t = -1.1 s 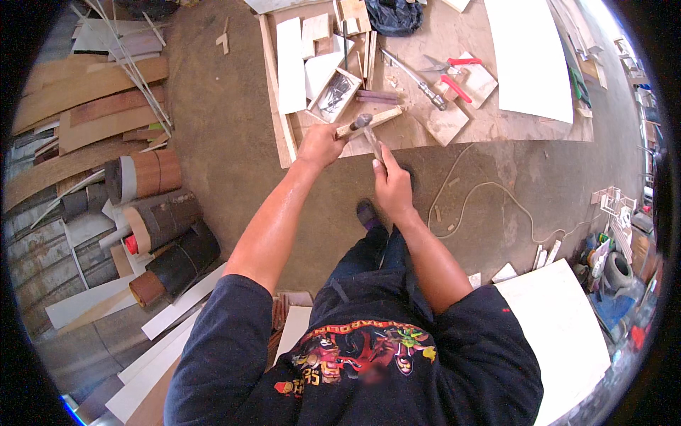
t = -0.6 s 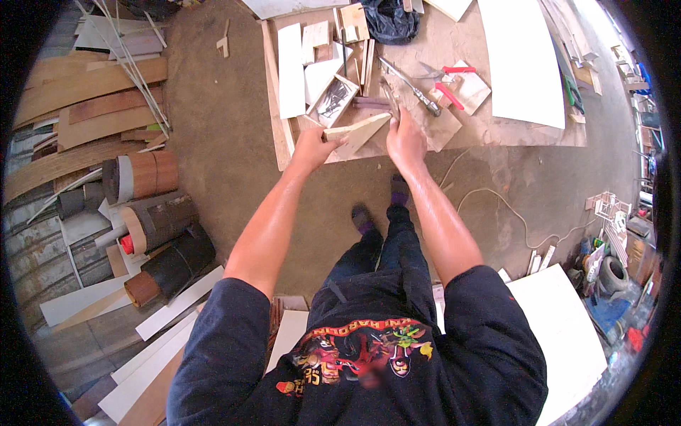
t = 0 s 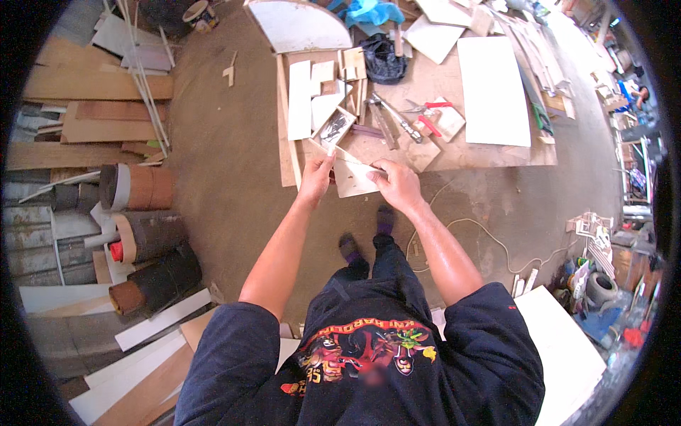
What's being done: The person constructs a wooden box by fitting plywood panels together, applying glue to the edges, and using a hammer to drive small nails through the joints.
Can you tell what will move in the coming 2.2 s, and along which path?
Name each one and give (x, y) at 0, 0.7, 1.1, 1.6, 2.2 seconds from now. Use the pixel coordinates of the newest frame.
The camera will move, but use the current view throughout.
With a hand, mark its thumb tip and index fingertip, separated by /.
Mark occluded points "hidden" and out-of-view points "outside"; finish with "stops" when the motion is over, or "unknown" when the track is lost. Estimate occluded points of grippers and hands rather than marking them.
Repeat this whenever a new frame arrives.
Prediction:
small plywood panel: (354, 176) (455, 194) (479, 161) (479, 150) (489, 139)
left hand: (331, 151)/(341, 164) (457, 183)/(463, 191) (466, 168)/(454, 150) (461, 155)/(462, 145) (467, 146)/(465, 140)
right hand: (368, 174)/(375, 168) (470, 197)/(478, 182) (493, 166)/(496, 158) (491, 155)/(499, 154) (515, 150)/(521, 151)

